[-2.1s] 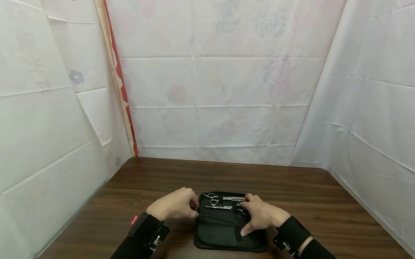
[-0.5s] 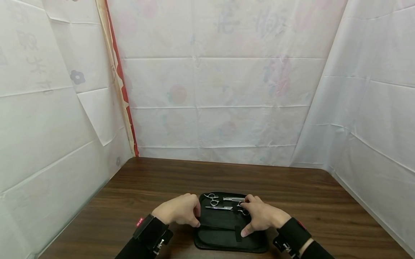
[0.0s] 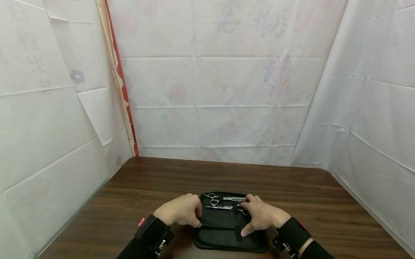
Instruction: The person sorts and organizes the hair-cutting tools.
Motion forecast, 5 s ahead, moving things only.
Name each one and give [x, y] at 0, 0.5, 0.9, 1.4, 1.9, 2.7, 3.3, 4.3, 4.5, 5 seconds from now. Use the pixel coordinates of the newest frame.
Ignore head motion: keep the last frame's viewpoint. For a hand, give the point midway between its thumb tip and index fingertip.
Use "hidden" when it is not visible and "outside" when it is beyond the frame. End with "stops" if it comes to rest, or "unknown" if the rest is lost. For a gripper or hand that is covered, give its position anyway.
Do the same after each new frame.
left hand: [194, 224] [195, 224] [195, 224] [197, 224] [198, 223] [203, 225] [203, 227] [195, 226] stops

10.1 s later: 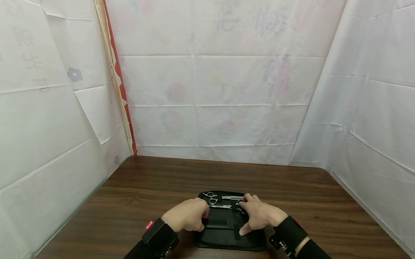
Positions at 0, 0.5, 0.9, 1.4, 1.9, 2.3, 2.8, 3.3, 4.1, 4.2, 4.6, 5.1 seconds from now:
left hand: [198, 225] [200, 225] [201, 226] [199, 227] [195, 226] [194, 226] [191, 225] [196, 222] [197, 211] [197, 210] [200, 202] [202, 191]
right hand: [233, 219] [233, 219] [234, 219] [233, 219] [233, 219] [234, 219] [233, 219] [233, 218] [235, 216] [235, 214] [238, 203] [244, 193]

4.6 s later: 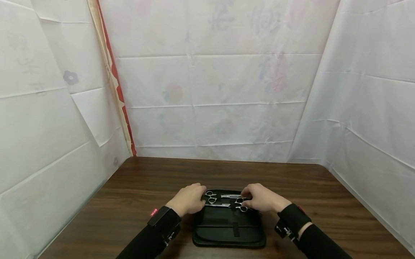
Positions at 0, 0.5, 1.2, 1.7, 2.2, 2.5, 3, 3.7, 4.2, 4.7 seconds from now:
left hand: [199, 201] [200, 191] [199, 194] [199, 194] [199, 191] [198, 193] [197, 194] [197, 191] [198, 187] [198, 184]
right hand: [236, 201] [242, 191] [242, 194] [242, 194] [242, 192] [242, 193] [242, 191] [242, 190] [242, 187] [242, 184]

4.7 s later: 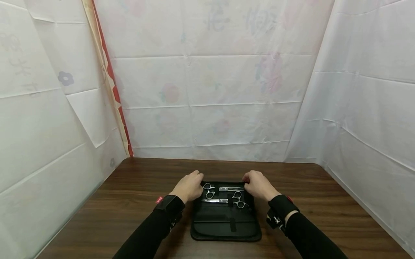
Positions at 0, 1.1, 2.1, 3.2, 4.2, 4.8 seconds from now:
black zippered tool case: [226, 212] [224, 201] [223, 203] [223, 209] [223, 209] [223, 205]
left hand: [195, 184] [195, 176] [201, 181] [203, 200] [204, 207] [204, 204]
right hand: [239, 184] [239, 177] [238, 182] [233, 198] [231, 205] [230, 203]

